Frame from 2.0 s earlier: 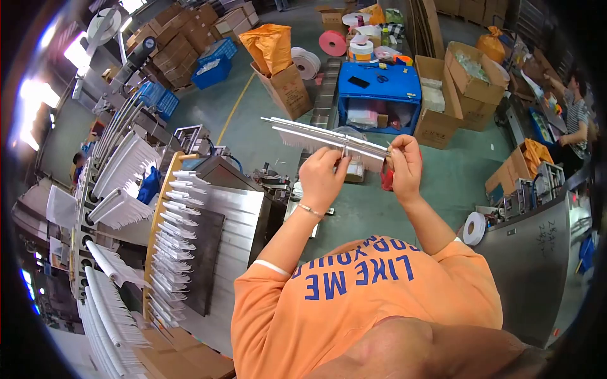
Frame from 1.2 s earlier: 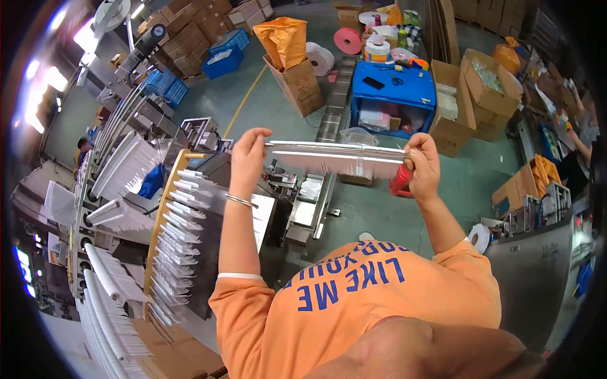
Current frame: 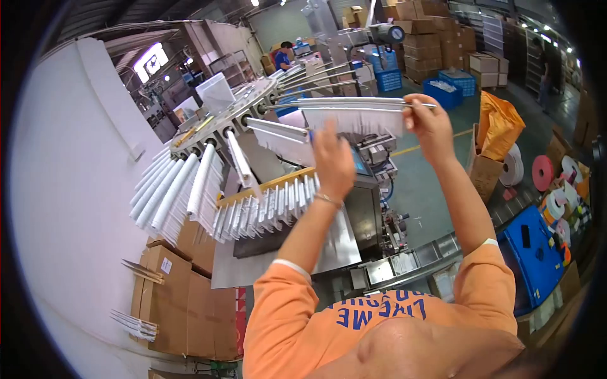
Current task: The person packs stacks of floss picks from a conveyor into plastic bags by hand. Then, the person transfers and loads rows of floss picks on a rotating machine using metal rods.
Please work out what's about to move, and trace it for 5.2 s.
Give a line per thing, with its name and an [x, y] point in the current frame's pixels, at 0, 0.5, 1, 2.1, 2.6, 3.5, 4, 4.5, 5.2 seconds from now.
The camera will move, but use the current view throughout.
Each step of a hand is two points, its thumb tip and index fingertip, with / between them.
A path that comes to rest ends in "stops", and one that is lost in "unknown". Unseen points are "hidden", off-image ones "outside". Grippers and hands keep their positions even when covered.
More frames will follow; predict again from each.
metal rod: [358, 103] [314, 106] [305, 107] [352, 108] [404, 111] [231, 264] [177, 267] [183, 274] [189, 278]
row of white floss picks: [353, 116] [310, 115] [311, 113] [310, 129] stops
row of white floss picks: hidden hidden hidden hidden hidden hidden [212, 226] [212, 226] [231, 280]
left hand: [343, 144]/[335, 120] [301, 254]/[304, 247] [282, 265]/[285, 262] [301, 278]/[304, 276] [297, 279]/[300, 276] [228, 272]/[241, 259] [215, 225]/[217, 221] [212, 229]/[216, 224] [224, 217]/[226, 219]
right hand: [417, 101]/[406, 99] [371, 88]/[361, 101] [357, 91]/[353, 110] [405, 93]/[394, 110] [484, 113]/[470, 125] [231, 311]/[225, 305] [179, 299]/[176, 291] [183, 311]/[176, 303] [190, 308]/[186, 299]

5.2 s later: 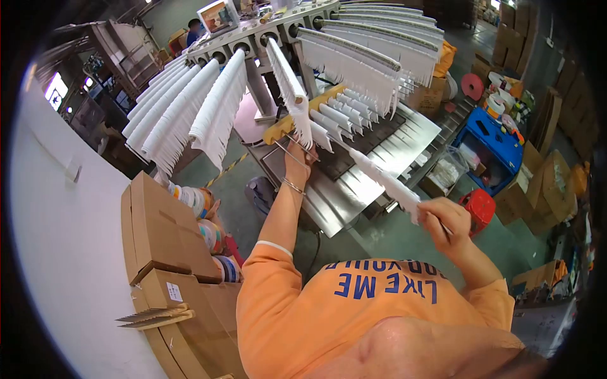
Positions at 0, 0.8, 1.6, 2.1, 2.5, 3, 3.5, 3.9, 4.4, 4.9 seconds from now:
metal rod: [391, 182] [427, 198] [502, 128] [515, 144] [502, 110] [463, 61] [428, 11] [399, 1] [385, 5] [384, 5]
row of white floss picks: [385, 184] [414, 203] [486, 123] [508, 153] [495, 116] [457, 69] [410, 20] [378, 12] [378, 10] [381, 7]
left hand: [300, 135]/[305, 136] [371, 172]/[368, 173] [505, 171]/[506, 169] [504, 132]/[505, 129] [476, 87]/[477, 88] [436, 48]/[435, 48] [402, 8]/outside [445, 53]/[445, 43] [434, 105]/[435, 98] [427, 119]/[429, 115]
right hand: [431, 213]/[422, 205] [487, 208]/[484, 208] [511, 174]/[512, 170] [535, 161]/[534, 157] [527, 129]/[526, 125] [486, 65]/[482, 66] [447, 13]/[442, 12] [412, 1]/[406, 2] [412, 1]/[407, 8] [412, 1]/[408, 9]

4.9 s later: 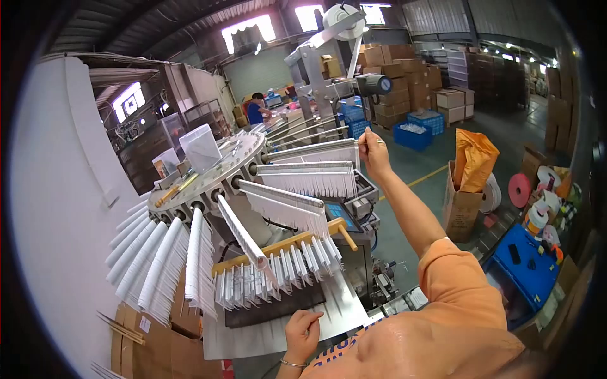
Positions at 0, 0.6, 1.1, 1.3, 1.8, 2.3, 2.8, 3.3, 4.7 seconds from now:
metal rod: [321, 149] [419, 150] [398, 291] [366, 303] [210, 342] [203, 350] [211, 349] [224, 359] outside
row of white floss picks: hidden hidden hidden hidden [223, 290] [233, 325] [246, 320] [243, 351] [428, 358]
left hand: [315, 320]/[320, 316] [345, 323]/[350, 316] [400, 292]/[399, 272] [367, 301]/[370, 283] [210, 296]/[218, 296] [211, 311]/[221, 308] [219, 288]/[225, 291] [235, 309]/[229, 286] outside
right hand: [369, 129]/[363, 144] [470, 139]/[463, 150] [443, 272]/[438, 270] [371, 357]/[372, 350] outside [212, 378]/[203, 371] [222, 378]/[215, 370] outside outside

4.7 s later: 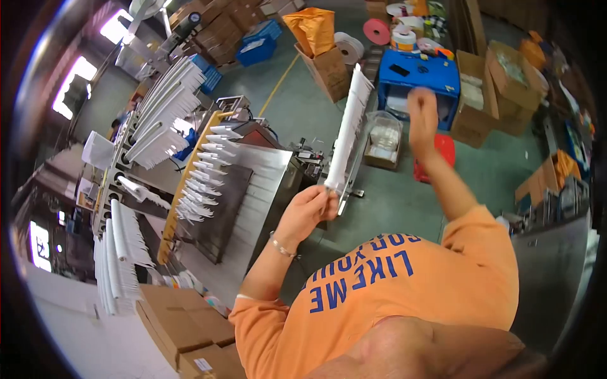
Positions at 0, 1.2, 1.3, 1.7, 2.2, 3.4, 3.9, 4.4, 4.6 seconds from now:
metal rod: [347, 133] [318, 62] [319, 58] [306, 51] [279, 41] [172, 66] [168, 75] [174, 72] [192, 53]
row of white floss picks: [350, 127] [316, 66] [321, 59] [306, 53] [282, 44] [172, 81] [167, 81] stops
left hand: [324, 191]/[333, 196] [332, 54]/[332, 47] [299, 48]/[298, 42] [278, 58]/[277, 53] [247, 60]/[248, 58] [238, 64]/[232, 56] [256, 115]/[255, 111] [253, 122]/[252, 117] [268, 137]/[267, 133]
right hand: [403, 107]/[402, 105] [360, 61]/[360, 57] [360, 55]/[360, 51] [345, 37]/[343, 34] [305, 20]/[302, 20] [188, 48]/[186, 53] [187, 45]/[189, 55] [193, 40]/[194, 49] [216, 22]/[216, 32]

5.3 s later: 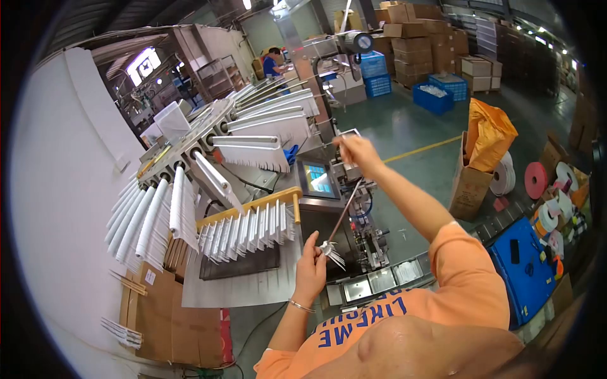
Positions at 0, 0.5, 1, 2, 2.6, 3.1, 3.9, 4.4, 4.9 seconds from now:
metal rod: [340, 218] [330, 226] [330, 225] [341, 228] [357, 262] [242, 296] [189, 306] [206, 316] [218, 317]
left hand: [323, 255]/[316, 233] [311, 261]/[306, 239] [312, 259]/[307, 237] [320, 266]/[308, 243] [357, 271]/[348, 249] [222, 288]/[228, 280] [175, 276]/[174, 272] [209, 229]/[210, 226] [216, 220]/[224, 221]
right hand: [348, 135]/[337, 144] [310, 104]/[311, 105] [311, 103]/[311, 105] [373, 199]/[373, 201] [363, 326]/[363, 318] [263, 345]/[255, 338] [191, 353]/[190, 346] [212, 373]/[215, 364] [234, 378]/[238, 368]

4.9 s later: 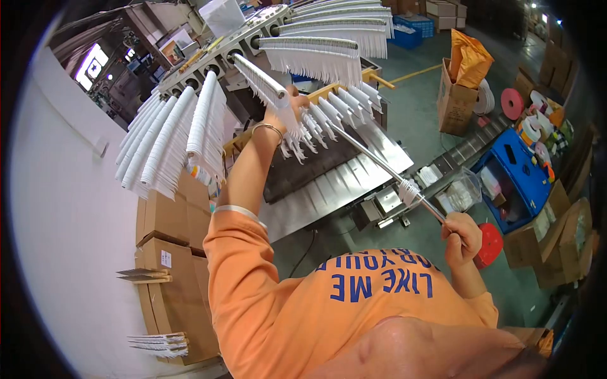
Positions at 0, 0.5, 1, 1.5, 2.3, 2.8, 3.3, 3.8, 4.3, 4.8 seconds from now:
metal rod: [394, 174] [402, 171] [372, 176] [327, 191] [304, 197] [312, 203] [343, 208] [342, 192] [412, 208] [490, 147]
row of white floss picks: hidden hidden hidden [293, 142] [312, 186] [314, 183] [349, 207] [349, 181] [411, 211] [482, 143]
left hand: [295, 108]/[306, 108] [264, 115]/[265, 107] [262, 134]/[264, 130] [272, 166]/[276, 160] [279, 171]/[288, 162] [280, 131]/[287, 130] [298, 164]/[298, 148] [305, 167]/[301, 134] [349, 195]/[348, 192] [469, 182]/[472, 190]
right hand: [452, 236]/[447, 222] [461, 226]/[455, 212] [440, 223]/[432, 211] [382, 241]/[376, 229] [327, 232]/[322, 224] [336, 236]/[327, 226] [373, 260]/[369, 253] [379, 240]/[371, 226] [478, 222]/[478, 213] [497, 191]/[501, 187]

